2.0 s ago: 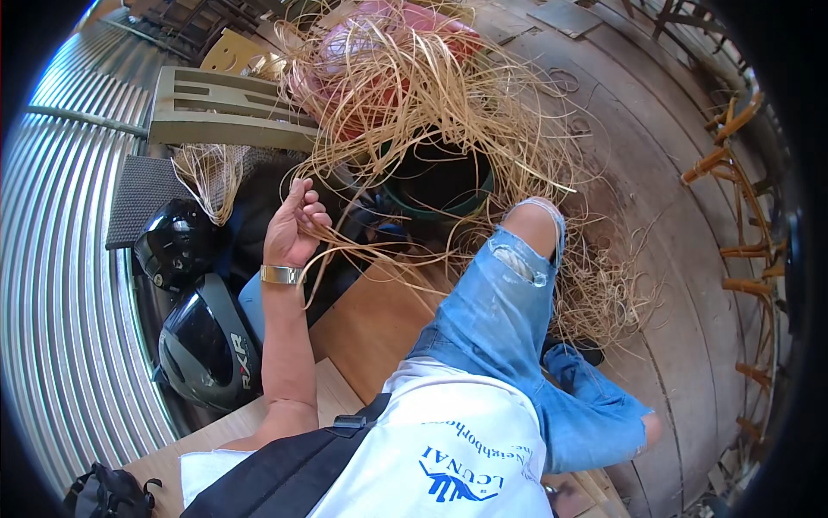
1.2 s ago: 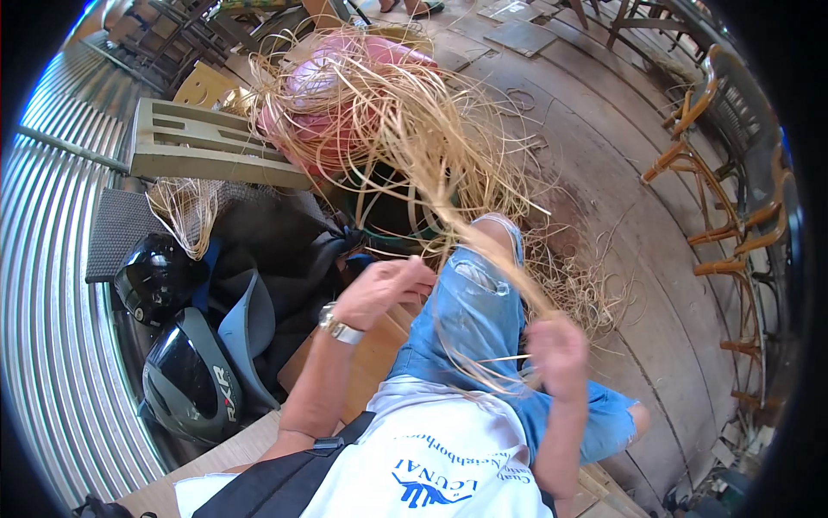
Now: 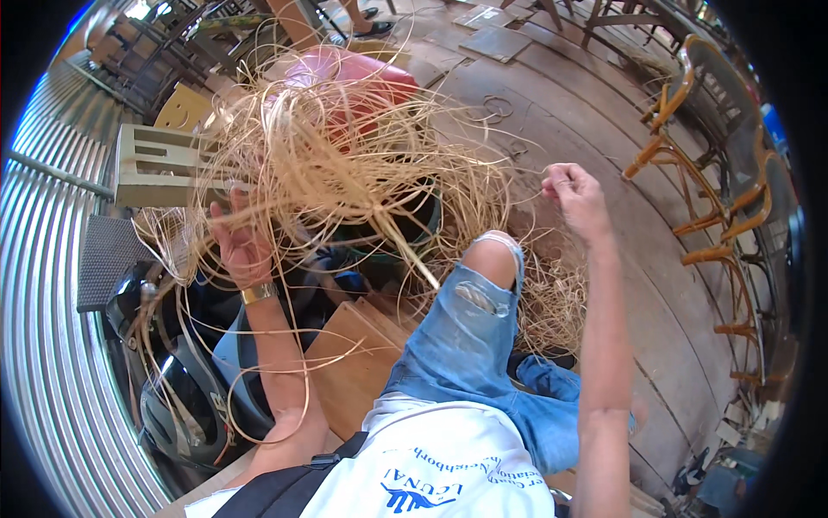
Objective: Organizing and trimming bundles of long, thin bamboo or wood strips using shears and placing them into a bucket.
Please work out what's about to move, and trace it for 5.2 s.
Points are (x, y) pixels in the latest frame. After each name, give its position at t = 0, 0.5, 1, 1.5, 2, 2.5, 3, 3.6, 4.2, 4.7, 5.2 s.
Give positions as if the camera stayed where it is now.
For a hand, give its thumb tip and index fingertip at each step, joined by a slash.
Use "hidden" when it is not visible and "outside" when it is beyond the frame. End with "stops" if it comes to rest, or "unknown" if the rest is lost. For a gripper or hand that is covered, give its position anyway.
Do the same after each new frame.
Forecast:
tangled bundle of long thin bamboo strips: (330, 175) (365, 187) (359, 153) (370, 131) (365, 141) (339, 163) (339, 163) (339, 163) (342, 157) (371, 191) (370, 189)
left hand: (213, 230)/(215, 202) (214, 262)/(220, 253) (182, 143)/(195, 133) (198, 92)/(212, 89) (221, 128)/(239, 124) (228, 290)/(233, 285) (208, 321)/(205, 322) (385, 210)/(412, 105) (328, 173)/(319, 113) (375, 222)/(376, 206) (400, 244)/(404, 206)
right hand: (550, 170)/(545, 173) (407, 331)/(399, 295) (494, 324)/(503, 323) (645, 297)/(649, 303) (589, 278)/(599, 266) (542, 257)/(545, 236) (581, 333)/(582, 327) (567, 376)/(568, 372) (562, 372)/(563, 369) (550, 383)/(552, 380) (555, 379)/(558, 378)

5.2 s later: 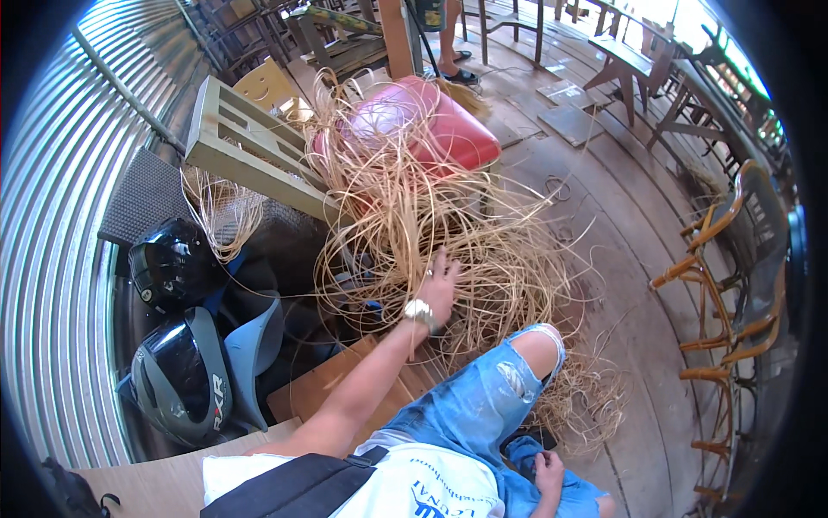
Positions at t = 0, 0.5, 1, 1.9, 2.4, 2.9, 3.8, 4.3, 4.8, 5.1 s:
tangled bundle of long thin bamboo strips: (427, 233) (409, 222) (457, 237) (471, 263) (481, 266) (468, 268) (469, 283) (462, 285) (457, 299) (444, 302)
left hand: (441, 296)/(456, 262) (345, 119)/(296, 123) (388, 178)/(371, 169) (438, 267)/(438, 268) (455, 273)/(446, 264) (429, 316)/(438, 293) (360, 242)/(359, 227) (374, 194)/(365, 194) (410, 270)/(406, 264) (401, 293)/(393, 284)
right hand: (538, 455)/(540, 454) (540, 454)/(542, 454) (543, 468)/(545, 468) (537, 448)/(542, 447) (542, 451)/(545, 451) (564, 400)/(567, 393) (422, 305)/(431, 309) (408, 316)/(417, 314) (481, 248)/(501, 238) (470, 226)/(488, 194)

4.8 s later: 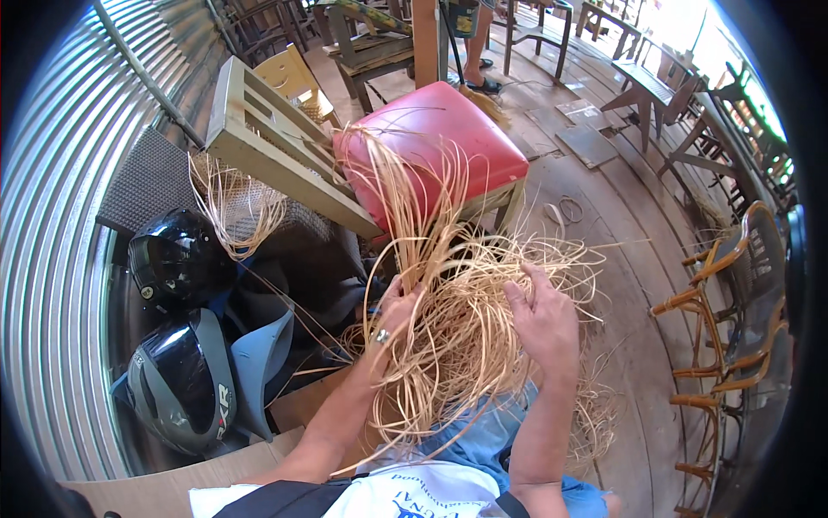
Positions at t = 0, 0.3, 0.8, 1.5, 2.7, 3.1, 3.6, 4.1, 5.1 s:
tangled bundle of long thin bamboo strips: (466, 317) (448, 318) (449, 321) (452, 322) (492, 332) (518, 394) (557, 387) (521, 342) (517, 346)
yellow-handled pruning shears: hidden hidden hidden hidden hidden outside outside outside (578, 465)
left hand: (421, 285)/(417, 278) (410, 308)/(403, 298) (366, 313)/(367, 297) (409, 191)/(404, 194) (567, 224)/(568, 217) (631, 356)/(632, 341) (599, 431)/(597, 420) (589, 419)/(590, 413) (590, 404)/(592, 415)
right hand: (512, 280)/(529, 269) (519, 268)/(534, 233) (417, 292)/(426, 268) (432, 314)/(435, 293) outside/(626, 516) outside outside outside (581, 472)/(567, 448)

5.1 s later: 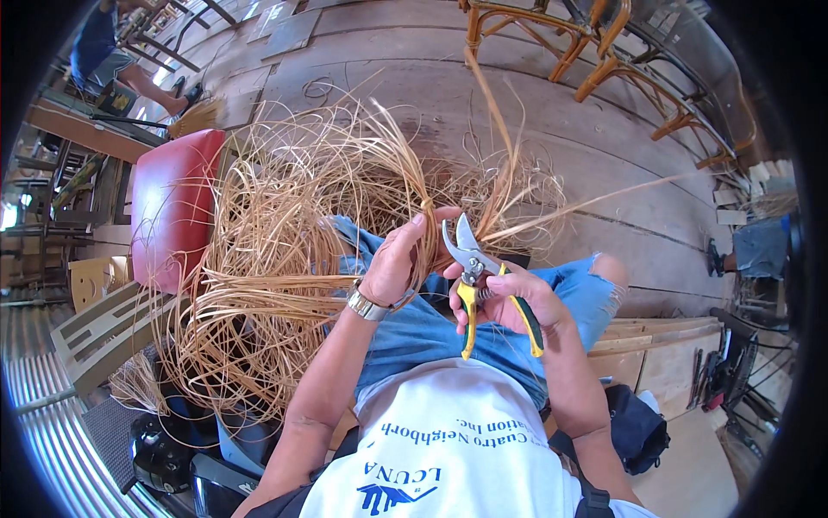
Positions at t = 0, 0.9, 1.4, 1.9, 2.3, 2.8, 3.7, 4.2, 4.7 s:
tangled bundle of long thin bamboo strips: (278, 265) (266, 267) (269, 267) (262, 266) (269, 260) (268, 262) (268, 270) (266, 263) (263, 258)
yellow-handled pruning shears: (481, 276) (483, 284) (486, 280) (480, 285) (481, 301) (476, 315) (433, 243) (428, 267) (426, 272)
left hand: (418, 213)/(454, 210) (440, 231)/(455, 219) (444, 234)/(457, 221) (448, 247)/(453, 226) (448, 263)/(458, 245) (442, 257)/(452, 240) (401, 214)/(409, 217) (369, 198)/(375, 201) (374, 204)/(373, 203)
right hand: (491, 280)/(450, 273) (489, 291)/(460, 280) (488, 291)/(463, 277) (481, 287)/(457, 280) (471, 303)/(459, 297) (459, 324)/(463, 329) (410, 237)/(413, 227) (408, 261)/(409, 254) (413, 264)/(405, 257)

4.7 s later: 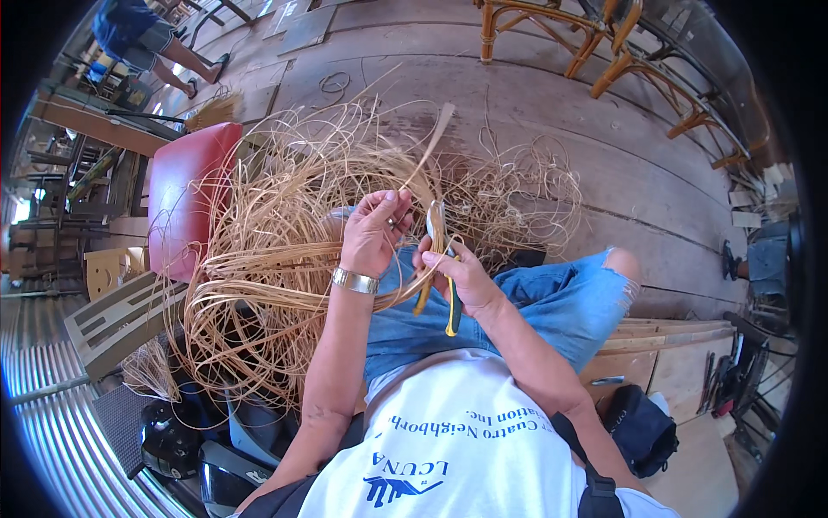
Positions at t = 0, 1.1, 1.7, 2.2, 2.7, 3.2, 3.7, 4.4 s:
tangled bundle of long thin bamboo strips: (278, 246) (273, 250) (270, 259) (275, 255) (275, 258) (272, 257) (275, 261) (297, 248)
yellow-handled pruning shears: (440, 263) (489, 270) (531, 261) (428, 276) (430, 276) (452, 289) (454, 296) (617, 346)
left hand: (389, 194)/(388, 194) (379, 251)/(375, 241) (427, 189)/(422, 188) (381, 219)/(381, 193) (391, 231)/(397, 209) (418, 252)/(414, 228) (416, 243)/(426, 231) (387, 211)/(397, 203)
right hand: (427, 254)/(419, 247) (494, 239)/(483, 246) (528, 273)/(497, 204) (434, 286)/(401, 276) (432, 283)/(406, 278) (445, 299)/(433, 292) (444, 309)/(442, 302) (626, 360)/(597, 330)

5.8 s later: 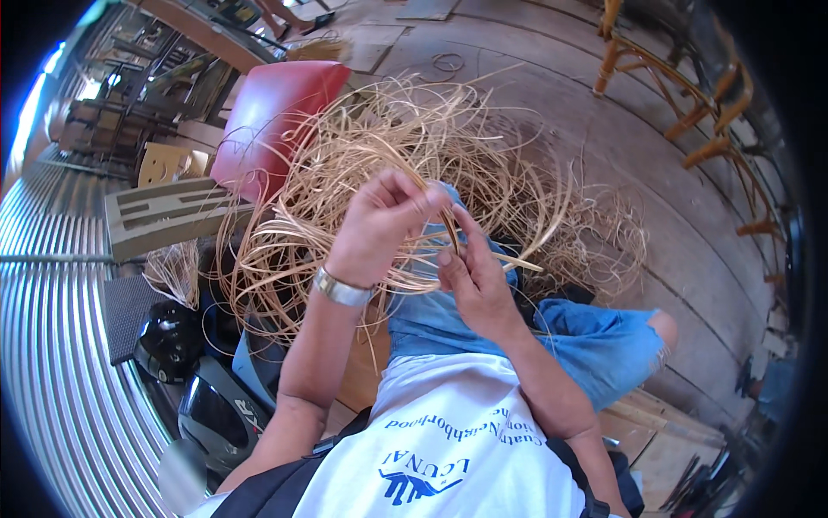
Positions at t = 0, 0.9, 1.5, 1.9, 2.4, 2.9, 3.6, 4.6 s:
tangled bundle of long thin bamboo strips: (349, 201) (374, 199) (368, 202) (357, 197) (334, 198) (340, 190) (324, 195) (464, 27)
left hand: (430, 194)/(419, 201) (458, 252)/(451, 221) (467, 264)/(452, 268) (464, 263)/(451, 266) (214, 158)/(162, 125) (206, 116)/(187, 128) (308, 290)/(271, 301) (520, 6)/outside
right hand: (443, 253)/(454, 212) (470, 240)/(458, 240) (520, 226)/(531, 232) (512, 242)/(518, 231) (542, 292)/(542, 293) (488, 305)/(490, 294) (377, 224)/(402, 193) (547, 38)/(547, 31)

